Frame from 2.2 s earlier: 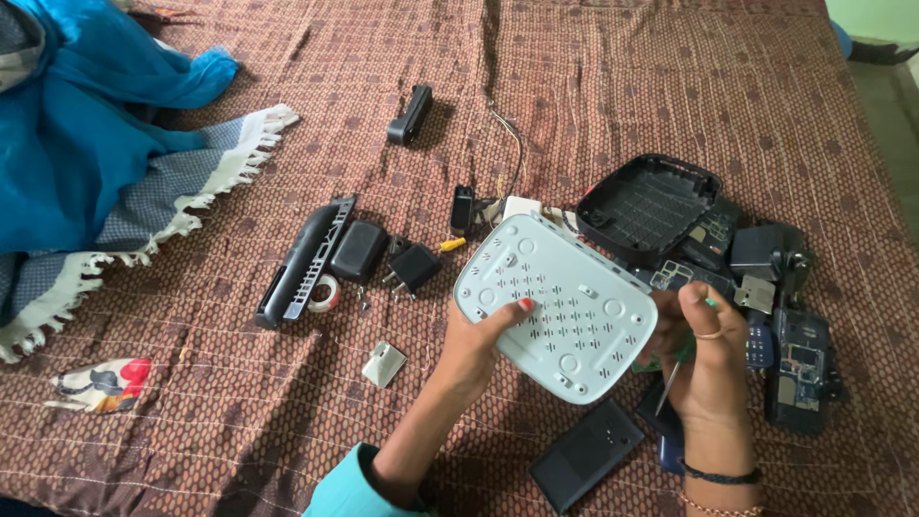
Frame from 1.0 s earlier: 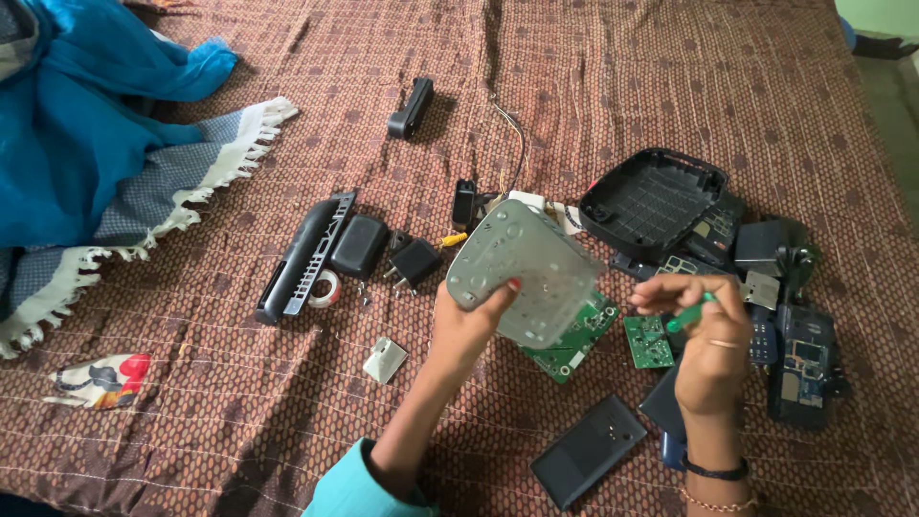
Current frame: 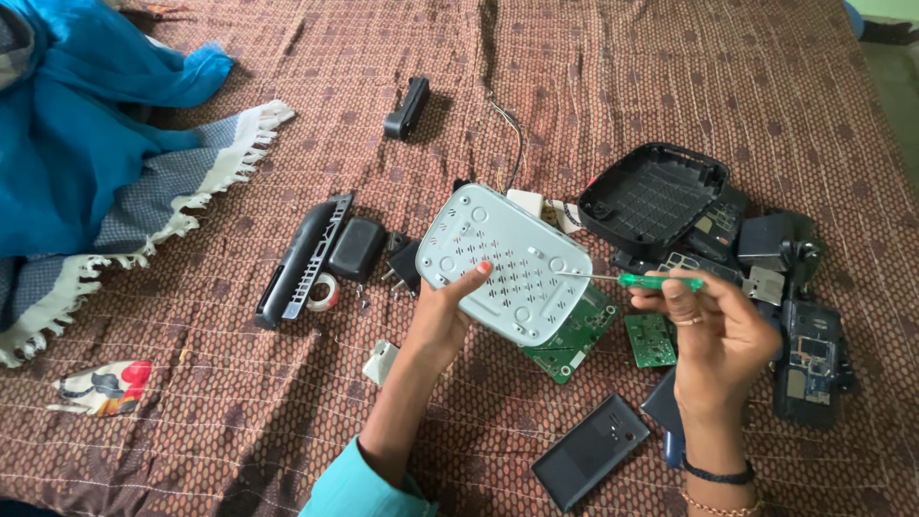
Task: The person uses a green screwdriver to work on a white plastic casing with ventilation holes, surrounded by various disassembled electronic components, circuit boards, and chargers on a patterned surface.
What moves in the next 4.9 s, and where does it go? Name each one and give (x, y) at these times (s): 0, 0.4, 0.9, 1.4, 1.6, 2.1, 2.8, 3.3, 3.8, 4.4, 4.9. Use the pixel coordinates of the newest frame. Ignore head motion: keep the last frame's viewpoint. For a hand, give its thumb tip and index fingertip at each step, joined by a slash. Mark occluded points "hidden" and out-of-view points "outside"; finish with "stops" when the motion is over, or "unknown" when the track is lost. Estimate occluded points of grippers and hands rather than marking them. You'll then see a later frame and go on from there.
white vented plastic casing: (504, 266) (509, 271) (500, 270) (499, 269) (490, 262) (452, 262) (393, 257) (463, 320) (471, 328) (457, 340) (444, 335)
green screwdriver: (639, 281) (620, 289) (608, 290) (610, 290) (605, 290) (565, 298) (517, 351) (571, 317) (584, 352) (584, 354) (575, 348)
long black plastic cover: (293, 261) (293, 261) (293, 261) (293, 261) (293, 261) (293, 261) (293, 261) (293, 261) (293, 261) (254, 246) (233, 227)
long black and silver slotted panel: (317, 258) (317, 258) (317, 258) (317, 258) (317, 258) (317, 258) (317, 258) (317, 258) (317, 258) (273, 246) (254, 252)
larger rounded black charger: (355, 248) (355, 248) (355, 248) (355, 248) (355, 248) (355, 248) (355, 248) (355, 248) (355, 248) (325, 231) (317, 227)
small black plug adapter: (406, 264) (406, 264) (406, 264) (406, 264) (406, 264) (406, 264) (406, 264) (406, 264) (406, 264) (358, 258) (355, 259)
left hand: (486, 270)/(475, 238) (504, 274)/(485, 239) (496, 268)/(489, 252) (495, 268)/(492, 255) (486, 262)/(480, 247) (425, 241)/(422, 233) (356, 236)/(344, 227) (436, 281)/(425, 263) (497, 288)/(489, 245) (428, 284)/(441, 273) (472, 294)/(475, 273)
right hand: (672, 282)/(668, 267) (653, 290)/(656, 273) (629, 285)/(628, 273) (629, 286)/(630, 273) (628, 286)/(628, 273) (591, 307)/(590, 293) (543, 328)/(529, 329) (600, 294)/(584, 299) (567, 366)/(570, 356) (570, 363)/(565, 350) (551, 349)/(563, 348)

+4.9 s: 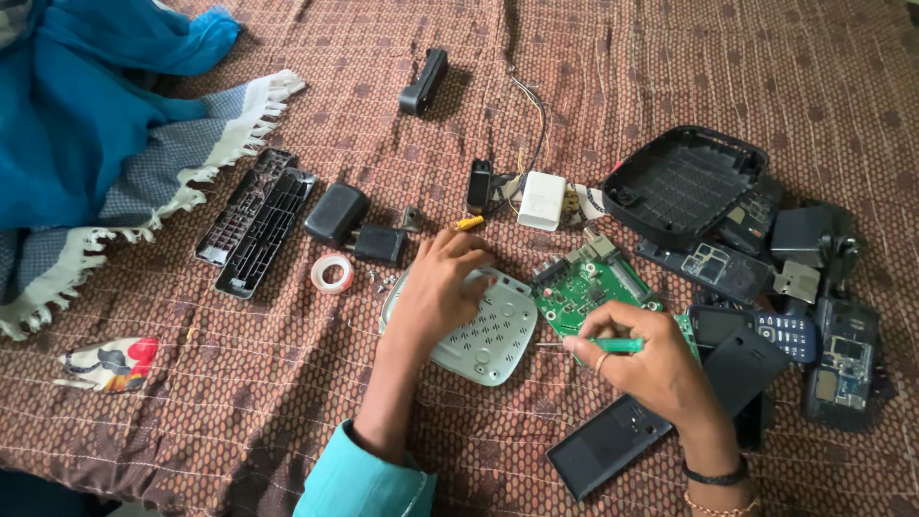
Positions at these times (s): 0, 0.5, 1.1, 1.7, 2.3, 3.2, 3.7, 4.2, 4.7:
white vented plastic casing: (459, 326) (453, 323) (495, 324) (522, 358) (522, 358) (472, 316) (466, 315) stops
green screwdriver: (596, 345) (595, 316) (624, 294) (597, 264) (636, 280) (590, 298) (591, 301) (580, 313) (591, 295)
small metal bracket: (402, 350) (402, 350) (402, 350) (451, 287) (418, 225) (409, 219) stops
left hand: (488, 283)/(491, 261) (510, 342)/(507, 281) (489, 255)/(504, 245) (470, 296)/(485, 242) (421, 253)/(424, 211) (479, 266)/(473, 230) (474, 253)/(461, 234) (465, 228)/(441, 245) (461, 227)/(438, 248)
right hand: (570, 344)/(582, 343) (588, 320)/(584, 312) (608, 296)/(595, 277) (564, 324)/(579, 276) (611, 289)/(619, 259) (576, 310)/(601, 269) (581, 310)/(611, 274) (569, 319)/(604, 290) (579, 302)/(607, 271)

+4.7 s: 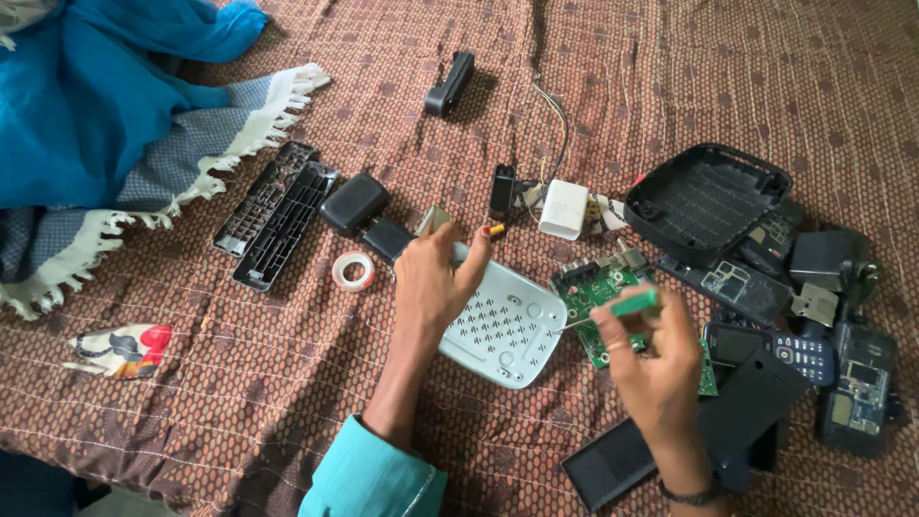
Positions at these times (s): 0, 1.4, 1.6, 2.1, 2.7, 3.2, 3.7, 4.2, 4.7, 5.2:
white vented plastic casing: (490, 317) (488, 305) (489, 309) (487, 302) (489, 308) (516, 320) (511, 319) stops
green screwdriver: (613, 309) (613, 303) (612, 296) (590, 327) (599, 307) (616, 306) (607, 313) (625, 293) (604, 308) (587, 311)
left hand: (485, 233)/(459, 253) (477, 226)/(452, 242) (481, 228)/(452, 243) (473, 225)/(445, 238) (481, 229)/(451, 243) (514, 237)/(474, 257) (513, 238)/(473, 260) (514, 239)/(475, 253) stops
right hand: (601, 315)/(631, 285) (602, 307)/(622, 295) (603, 301)/(624, 287) (583, 333)/(604, 312) (595, 307)/(609, 297) (612, 310)/(634, 290) (599, 316)/(624, 297) (634, 287)/(649, 277) (598, 315)/(622, 295) (579, 316)/(602, 296)

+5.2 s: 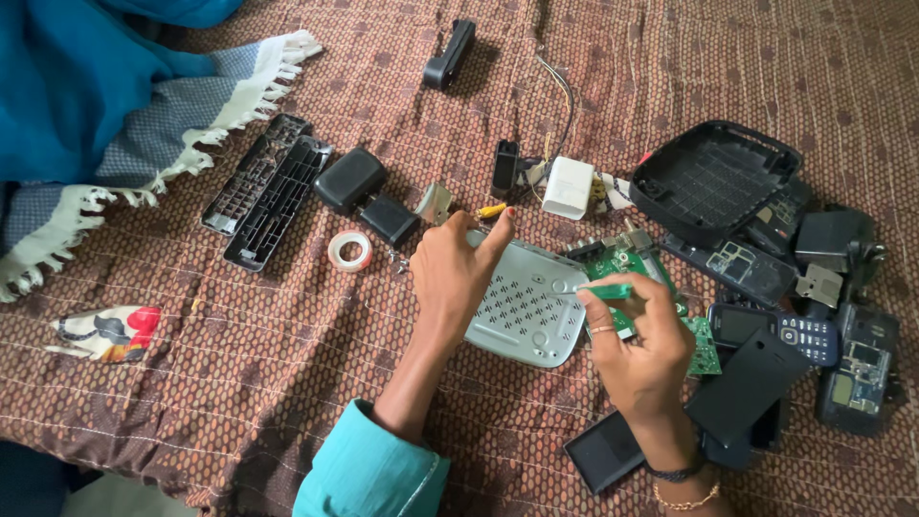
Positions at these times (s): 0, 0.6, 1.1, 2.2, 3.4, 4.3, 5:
green screwdriver: (595, 292) (689, 256) (618, 297) (641, 285) (597, 273) (610, 282) (614, 284)
left hand: (513, 216)/(476, 231) (514, 215)/(474, 236) (518, 217)/(477, 244) (516, 221)/(476, 246) (521, 219)/(481, 245) (531, 229)/(482, 251) (525, 226)/(492, 243)
right hand: (586, 297)/(610, 276) (687, 266)/(705, 261) (620, 302)/(636, 284) (638, 280)/(650, 272) (588, 274)/(620, 243) (626, 275)/(625, 268) (640, 283)/(641, 269)

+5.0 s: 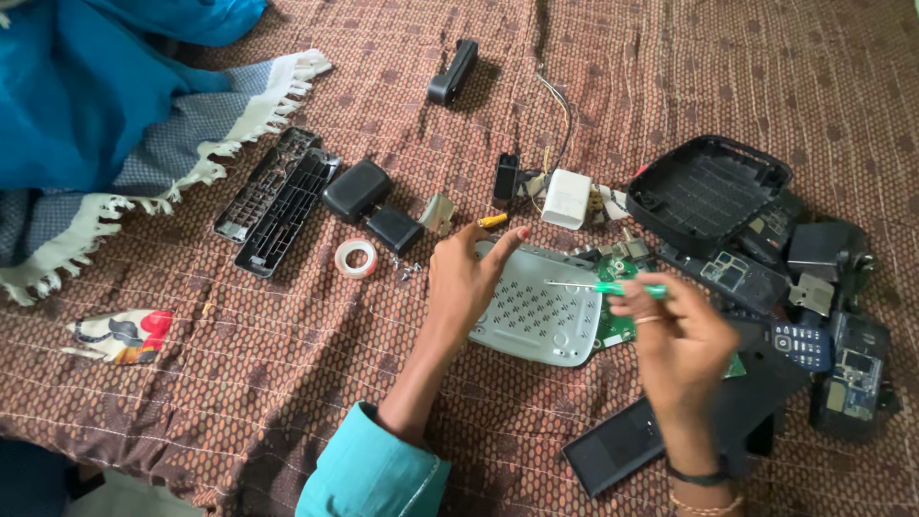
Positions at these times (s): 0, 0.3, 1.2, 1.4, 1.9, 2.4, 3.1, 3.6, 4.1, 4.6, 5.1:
white vented plastic casing: (528, 302) (527, 303) (534, 310) (534, 310) (536, 310) (537, 311) (541, 310) (540, 310) (543, 310) (549, 316) (549, 319)
green screwdriver: (610, 287) (587, 289) (587, 292) (587, 290) (585, 294) (597, 289) (649, 278) (585, 297) (574, 292) (600, 292) (589, 294)
left hand: (525, 233)/(493, 249) (525, 231)/(491, 247) (534, 238)/(498, 256) (535, 238)/(498, 258) (536, 239)/(499, 256) (540, 239)/(502, 257) (537, 239)/(504, 251) (539, 239)/(507, 259) (540, 240)/(508, 261) (544, 242)/(515, 267) (524, 234)/(508, 266)
right hand: (634, 286)/(636, 272) (599, 289)/(606, 277) (599, 287)/(613, 272) (599, 284)/(614, 268) (598, 292)/(613, 276) (613, 287)/(625, 273) (686, 279)/(682, 272) (608, 296)/(612, 287) (586, 292)/(599, 279) (619, 289)/(629, 290) (623, 296)/(625, 284)

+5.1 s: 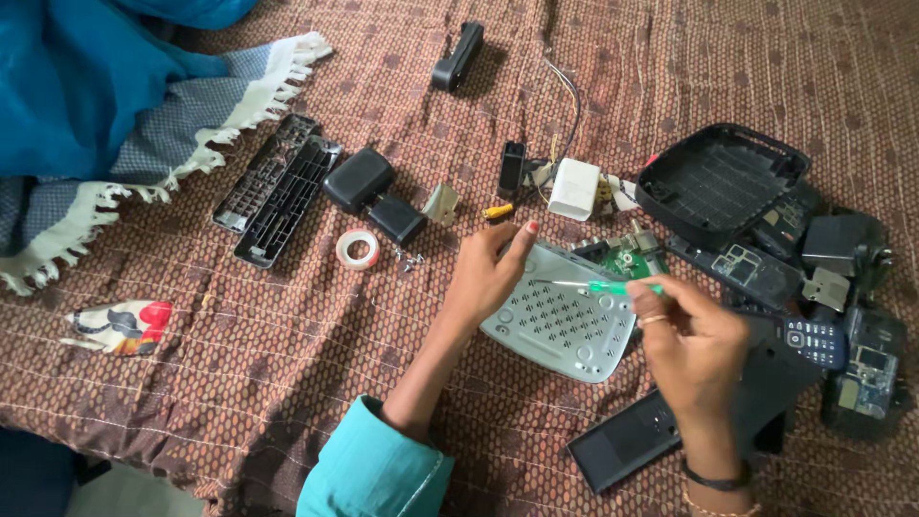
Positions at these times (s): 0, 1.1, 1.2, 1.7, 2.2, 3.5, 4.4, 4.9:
white vented plastic casing: (560, 312) (558, 309) (558, 310) (559, 313) (563, 314) (596, 294) (603, 301) (607, 302)
green screwdriver: (602, 287) (580, 283) (581, 283) (602, 282) (605, 288) (675, 282) (625, 298) (623, 302)
left hand: (536, 225)/(518, 258) (525, 230)/(515, 253) (525, 231)/(514, 253) (526, 235)/(512, 259) (536, 236)/(524, 244) (548, 284)/(564, 237) (543, 309)/(552, 235) (546, 309)/(561, 238)
right hand: (638, 290)/(640, 277) (596, 280)/(611, 277) (597, 278)/(612, 277) (627, 275)/(636, 282) (631, 287)/(642, 292) (711, 288)/(717, 275) (617, 301)/(641, 286) (615, 299)/(641, 292)

